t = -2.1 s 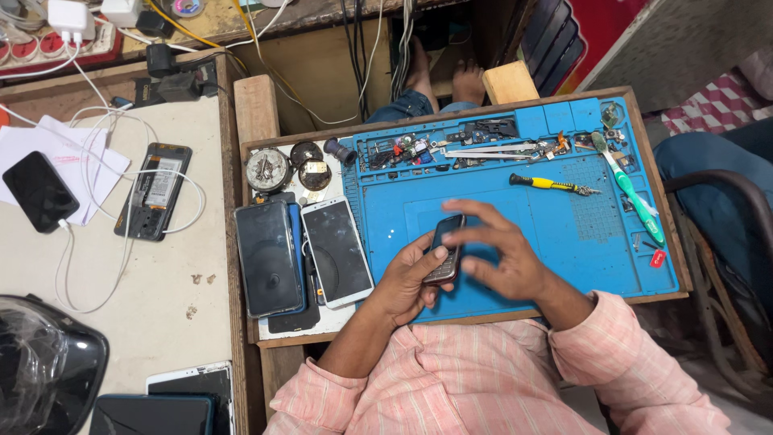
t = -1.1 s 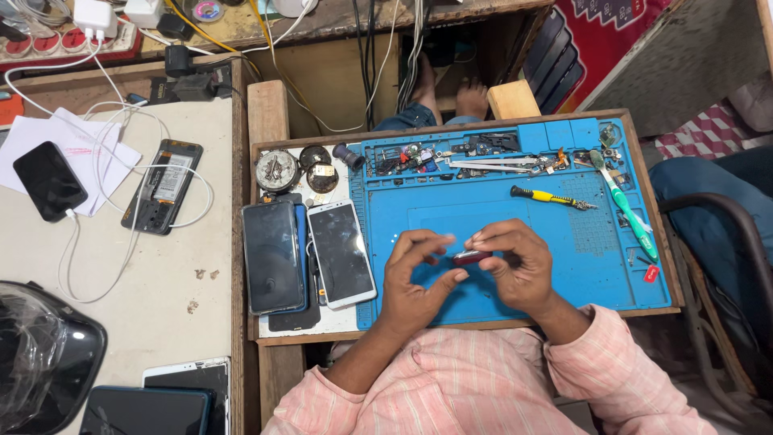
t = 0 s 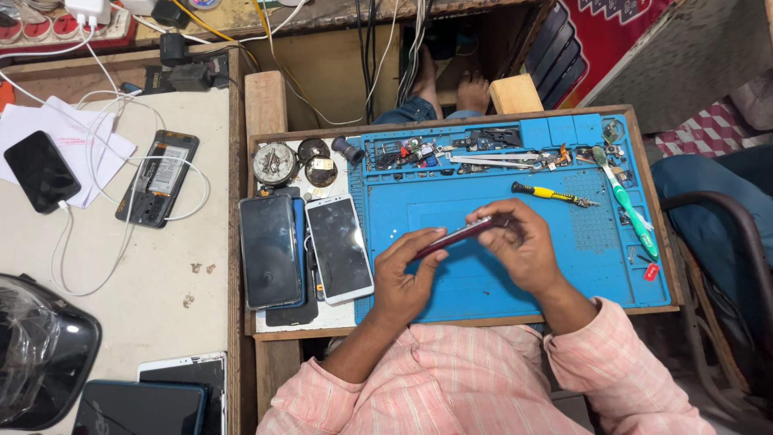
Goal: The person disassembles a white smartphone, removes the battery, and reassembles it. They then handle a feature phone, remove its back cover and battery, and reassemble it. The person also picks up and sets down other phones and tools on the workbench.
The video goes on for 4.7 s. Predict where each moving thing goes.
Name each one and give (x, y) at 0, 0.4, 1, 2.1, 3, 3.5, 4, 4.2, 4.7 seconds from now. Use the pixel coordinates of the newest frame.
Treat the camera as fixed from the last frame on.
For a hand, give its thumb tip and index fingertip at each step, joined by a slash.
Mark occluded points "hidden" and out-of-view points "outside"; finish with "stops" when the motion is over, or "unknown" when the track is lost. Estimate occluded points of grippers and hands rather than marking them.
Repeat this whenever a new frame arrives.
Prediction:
silver and maroon feature phone: (460, 236) (462, 248) (447, 246) (456, 238) (448, 244) (445, 242) (450, 214) (443, 221) (451, 226)
left hand: (447, 252)/(444, 234) (452, 259)/(450, 242) (448, 260)/(434, 230) (427, 242)/(427, 224) (424, 242)/(423, 231) (424, 243)/(420, 231) (445, 239)/(420, 200) (446, 236)/(437, 207) (447, 243)/(432, 204)
right hand: (483, 236)/(482, 214) (468, 252)/(470, 240) (459, 257)/(453, 233) (463, 272)/(452, 211) (461, 262)/(449, 232) (457, 255)/(458, 233) (471, 232)/(467, 220) (466, 242)/(459, 229) (469, 237)/(461, 228)

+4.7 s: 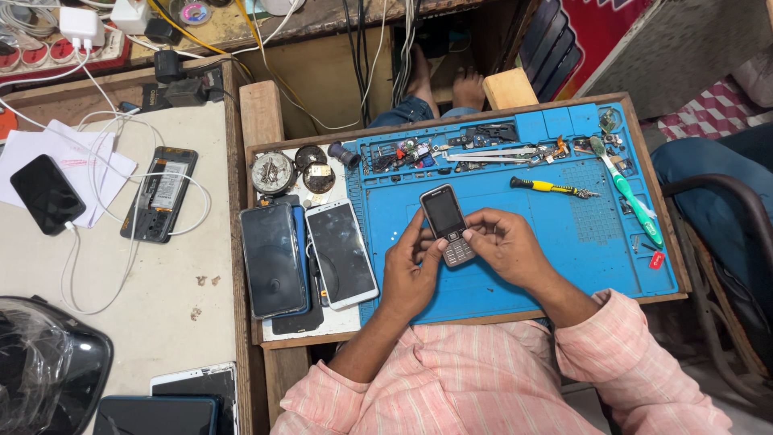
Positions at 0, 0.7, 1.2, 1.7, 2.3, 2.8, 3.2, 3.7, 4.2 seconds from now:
left hand: (444, 242)/(428, 204) (475, 270)/(423, 200) (477, 275)/(425, 202) (473, 271)/(425, 201) stops

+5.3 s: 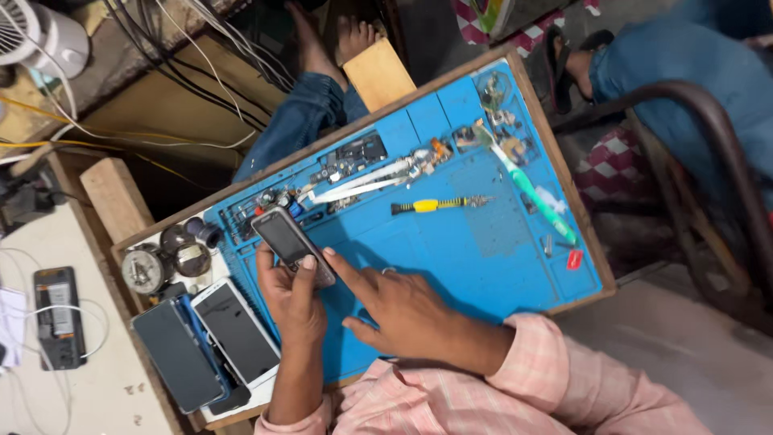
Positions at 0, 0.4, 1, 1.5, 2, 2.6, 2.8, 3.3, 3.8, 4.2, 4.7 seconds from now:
silver and maroon feature phone: (292, 248) (328, 260) (350, 302) (345, 296) (342, 311) (341, 313) (341, 318) (340, 317) (345, 317) stops
left hand: (310, 260)/(286, 237) (347, 270)/(318, 248) (371, 320)/(338, 284) (366, 308)/(335, 279) (364, 324)/(332, 293) (365, 326)/(331, 295) (367, 328)/(330, 299) (362, 330)/(323, 296) (368, 329)/(334, 296) (371, 329)/(338, 293) (370, 335)/(344, 298)
right hand: (352, 324)/(339, 250) (376, 343)/(374, 278) (405, 353)/(397, 321) (398, 360)/(387, 330) (399, 380)/(388, 350) (405, 377)/(392, 340) (401, 379)/(401, 350) (402, 384)/(391, 356) (399, 385)/(389, 356) (401, 390)/(389, 362) (405, 381)/(397, 353)

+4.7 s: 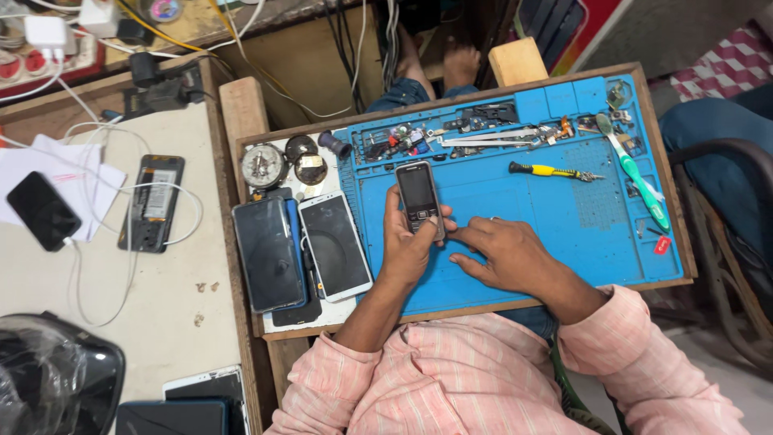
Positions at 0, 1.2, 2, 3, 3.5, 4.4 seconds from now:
silver and maroon feature phone: (420, 202) (424, 200) (422, 196) (422, 228) (436, 235) (361, 214)
white smartphone: (335, 245) (335, 245) (335, 245) (335, 245) (335, 245) (310, 251)
left hand: (434, 215)/(419, 186) (439, 213)/(425, 185) (438, 209)/(421, 182) (428, 244)/(395, 199) (420, 259)/(393, 216) (315, 250)/(290, 214)
right hand: (454, 260)/(451, 238) (459, 257)/(458, 237) (458, 256)/(455, 236) (452, 249)/(459, 217) (445, 249)/(437, 214) (378, 238)/(369, 213)

